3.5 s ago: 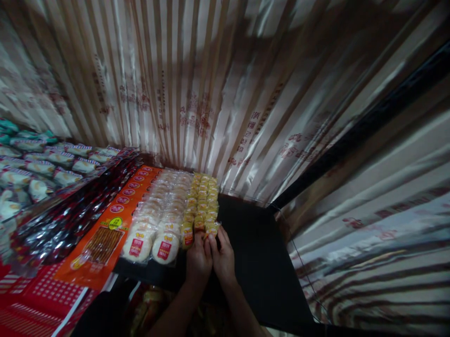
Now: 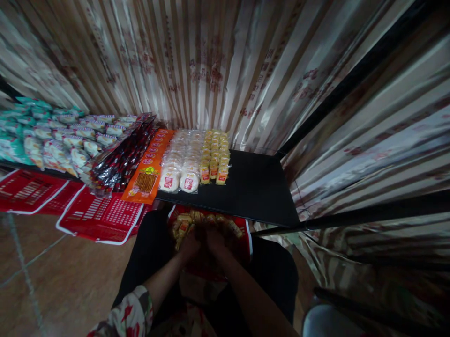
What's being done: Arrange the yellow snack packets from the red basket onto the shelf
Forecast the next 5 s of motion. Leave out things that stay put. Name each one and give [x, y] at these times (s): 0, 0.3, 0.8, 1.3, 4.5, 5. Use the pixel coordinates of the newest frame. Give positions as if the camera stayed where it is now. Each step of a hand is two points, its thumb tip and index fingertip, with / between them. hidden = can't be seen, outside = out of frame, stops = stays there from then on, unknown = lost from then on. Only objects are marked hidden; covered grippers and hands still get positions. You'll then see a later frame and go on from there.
yellow snack packet: hidden hidden [221, 224] [234, 202] [231, 145] [231, 145]
left hand: [199, 239]/[200, 229] [199, 238]/[200, 227] [214, 235]/[217, 225] [232, 212]/[231, 202] [207, 264]/[213, 252] [210, 254]/[218, 241]
right hand: [208, 233]/[204, 233] [208, 235]/[203, 228] [225, 230]/[220, 223] [236, 209]/[236, 200] [214, 254]/[216, 248] [231, 255]/[224, 243]

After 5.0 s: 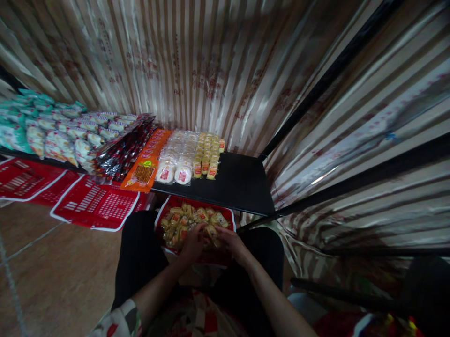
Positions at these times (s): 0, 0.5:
yellow snack packet: [212, 233] [227, 227]
left hand: [200, 235]/[207, 225] [217, 226]/[221, 218]
right hand: [217, 234]/[212, 227] [235, 225]/[228, 221]

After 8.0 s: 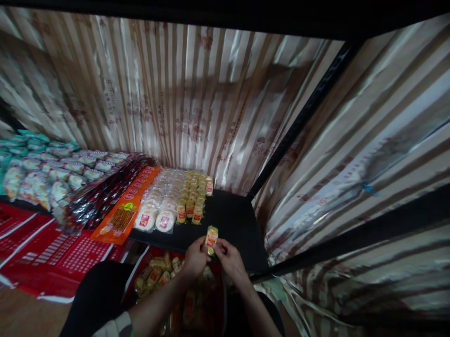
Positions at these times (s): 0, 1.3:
yellow snack packet: [211, 240] [210, 193]
left hand: [205, 247]/[208, 240] [213, 204]/[211, 199]
right hand: [213, 246]/[210, 245] [213, 197]/[211, 194]

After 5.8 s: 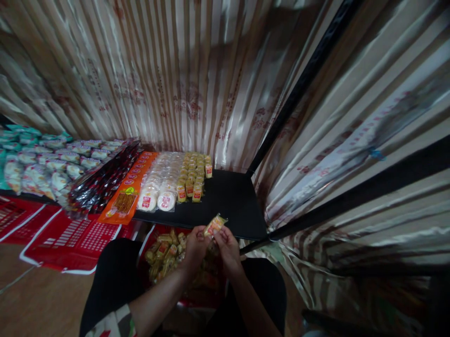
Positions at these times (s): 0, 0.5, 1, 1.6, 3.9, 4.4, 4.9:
yellow snack packet: [214, 227] [222, 199] [216, 178] [210, 172] stops
yellow snack packet: hidden hidden hidden hidden [193, 270] [180, 282] hidden
left hand: [214, 236]/[209, 230] [219, 210]/[216, 201] [220, 188]/[217, 183] [214, 181]/[212, 177] [196, 290]/[201, 282] [178, 303]/[186, 306] unknown
right hand: [215, 229]/[214, 225] [222, 201]/[223, 197] [217, 181]/[217, 178] [213, 176]/[212, 170] [204, 278]/[202, 271] [206, 283]/[201, 272] unknown

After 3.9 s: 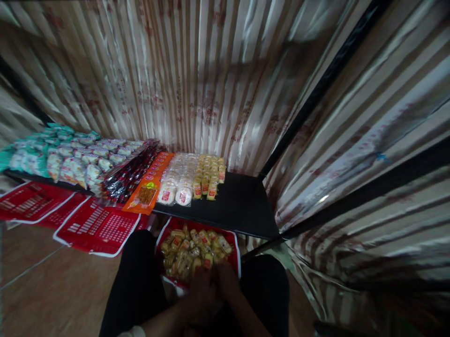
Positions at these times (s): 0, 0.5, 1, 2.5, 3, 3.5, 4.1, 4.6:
yellow snack packet: [207, 263] [195, 273] hidden [225, 251] [225, 251] [234, 231] [235, 198] [228, 181]
left hand: [210, 281]/[214, 275] [194, 291]/[200, 295] unknown

